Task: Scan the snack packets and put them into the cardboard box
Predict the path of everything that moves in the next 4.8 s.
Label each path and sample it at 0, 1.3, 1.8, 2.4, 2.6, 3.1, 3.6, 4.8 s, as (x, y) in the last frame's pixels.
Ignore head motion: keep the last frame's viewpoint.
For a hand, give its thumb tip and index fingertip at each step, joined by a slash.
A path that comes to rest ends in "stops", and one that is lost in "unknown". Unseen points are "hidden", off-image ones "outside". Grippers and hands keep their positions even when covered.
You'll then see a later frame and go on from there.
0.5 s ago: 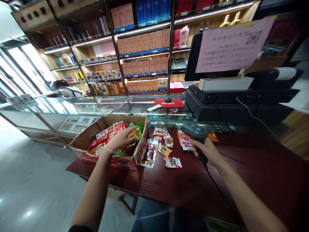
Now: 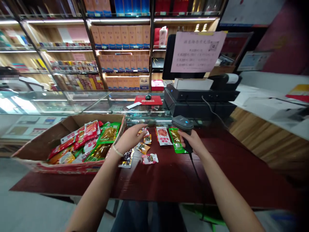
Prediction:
handheld barcode scanner: (183, 124) (195, 130) (182, 137) (183, 137) (184, 135) (176, 129) (169, 127) (192, 127)
green-edged snack packet: (178, 140) (166, 130) (151, 134) (152, 135) (154, 133) (112, 126) (103, 145) (103, 145)
left hand: (146, 131)/(148, 125) (161, 129)/(159, 128) (153, 134)/(153, 133) (153, 132)/(156, 135) (156, 128)/(157, 128) (106, 120)/(109, 114) (102, 127)/(107, 123) (168, 142)/(169, 139)
right hand: (178, 131)/(180, 134) (190, 135)/(190, 138) (178, 143)/(180, 143) (179, 144)/(181, 145) (180, 140)/(184, 144) (170, 136)/(174, 142) (163, 135)/(167, 138) (187, 131)/(188, 135)

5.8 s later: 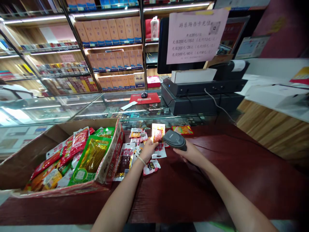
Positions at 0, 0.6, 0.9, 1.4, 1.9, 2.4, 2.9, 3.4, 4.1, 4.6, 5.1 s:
handheld barcode scanner: (175, 140) (186, 134) (186, 134) (184, 133) (208, 124) (218, 122) (216, 123) (183, 134) (174, 140) (176, 130) (141, 133)
white and red snack packet: (158, 140) (152, 128) (111, 121) (103, 130) (97, 137) stops
red-edged orange snack packet: (182, 130) (182, 130) (182, 130) (182, 130) (182, 130) (186, 129) (170, 132) (152, 136) (152, 137) (139, 122) (87, 136)
left hand: (160, 142)/(161, 136) (151, 130)/(149, 127) (102, 126)/(94, 110) (98, 136)/(102, 127) (171, 132)/(173, 125) (194, 138)/(185, 128) (184, 137)/(184, 134) (149, 136)/(148, 135) (151, 138)/(149, 135) (133, 123)/(132, 116) (79, 132)/(80, 122)
right hand: (173, 149)/(171, 141) (179, 142)/(184, 145) (178, 142)/(184, 148) (178, 142)/(183, 147) (201, 132)/(205, 135) (211, 129)/(213, 133) (208, 129)/(209, 132) (178, 142)/(182, 143) (170, 149)/(173, 148) (170, 139)/(174, 144) (135, 144)/(141, 145)

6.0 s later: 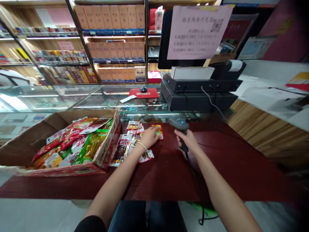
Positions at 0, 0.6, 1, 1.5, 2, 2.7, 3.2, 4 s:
handheld barcode scanner: (179, 124) (184, 123) (183, 124) (172, 129) (171, 131) (160, 119) (142, 121) (168, 130)
red-edged orange snack packet: (158, 132) (161, 134) (163, 133) (152, 128) (152, 129) (111, 106) (87, 126) (87, 126)
left hand: (160, 135)/(159, 129) (164, 139)/(160, 128) (159, 134)/(161, 123) (153, 130)/(151, 126) (153, 130)/(151, 127) (103, 104)/(100, 94) (80, 123)/(84, 117) (148, 148)/(149, 146)
right hand: (174, 130)/(176, 132) (178, 129)/(179, 130) (178, 130)/(179, 132) (168, 137)/(171, 132) (167, 138)/(170, 134) (152, 126)/(158, 133) (135, 131)/(142, 136) (163, 137)/(164, 139)

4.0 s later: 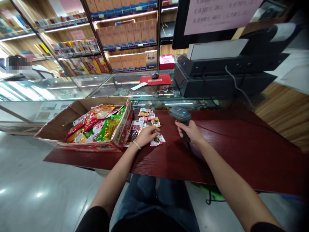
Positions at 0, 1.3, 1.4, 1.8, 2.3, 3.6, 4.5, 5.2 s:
handheld barcode scanner: (181, 115) (170, 125) (170, 126) (170, 125) (177, 119) (170, 116) (174, 114) (170, 119)
small pink and white packet: (157, 140) (149, 116) (148, 117) (149, 117) (148, 108) hidden hidden hidden
dark snack packet with white header: (135, 133) (135, 133) (135, 133) (135, 133) (135, 133) (135, 133) (148, 112) (146, 113)
left hand: (159, 133)/(160, 131) (150, 117)/(147, 116) (150, 117)/(147, 116) (150, 117)/(147, 116) (143, 107)/(144, 105) (147, 132)/(145, 126) (147, 112)/(145, 109) (147, 115)/(142, 112)
right hand: (175, 123)/(176, 125) (168, 133)/(169, 125) (168, 134)/(168, 125) (168, 133)/(168, 123) (172, 127)/(174, 123) (165, 123)/(170, 125) (168, 120)/(172, 122) (166, 125)/(167, 122)

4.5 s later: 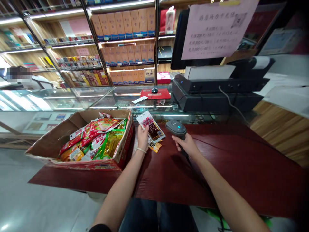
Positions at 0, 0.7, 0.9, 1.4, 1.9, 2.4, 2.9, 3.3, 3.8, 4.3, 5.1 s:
handheld barcode scanner: (177, 129) (172, 133) (172, 132) (181, 126) (161, 127) (163, 126) (177, 128) (176, 130) (177, 129) (168, 137) (175, 131)
dark snack packet with white header: (151, 127) (148, 128) (149, 128) (157, 133) (94, 128) hidden hidden hidden hidden hidden hidden
small orange and white packet: (155, 146) (155, 146) (155, 146) (155, 146) (155, 146) (155, 146) (155, 146) (155, 146) (154, 137) (151, 133) (154, 132)
left hand: (149, 126)/(147, 123) (149, 130)/(144, 125) (149, 129)/(144, 125) (153, 127)/(154, 122) (89, 118)/(85, 113) (102, 120)/(105, 116) (158, 136)/(157, 135) (161, 155)/(154, 143) (151, 133)/(151, 129) (153, 134)/(148, 130) (154, 132)/(151, 126)
right hand: (172, 136)/(175, 137) (169, 140)/(170, 137) (170, 139)/(171, 134) (176, 134)/(181, 137) (156, 135)/(162, 138) (158, 134)/(164, 138) (173, 136)/(176, 139) (172, 137)/(175, 139) (173, 137)/(175, 139) (166, 145)/(165, 138) (171, 138)/(174, 140)

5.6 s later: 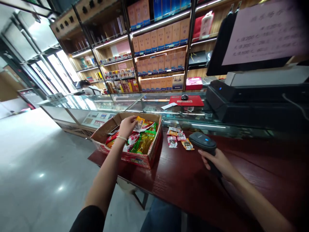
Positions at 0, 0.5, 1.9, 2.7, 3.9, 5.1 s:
handheld barcode scanner: (203, 142) (190, 128) (204, 122) (208, 121) (189, 117) (210, 113)
small orange and white packet: (187, 145) (187, 145) (181, 133) (184, 128) hidden hidden
left hand: (137, 121)/(138, 117) (141, 122)/(144, 118) (174, 132)/(176, 133) (176, 128)/(176, 129) (149, 124)/(152, 120) (178, 141)/(181, 135)
right hand: (197, 150)/(203, 156) (186, 136)/(190, 139) (202, 131)/(207, 133) (206, 129)/(212, 132) (185, 125)/(192, 127) (205, 121)/(210, 123)

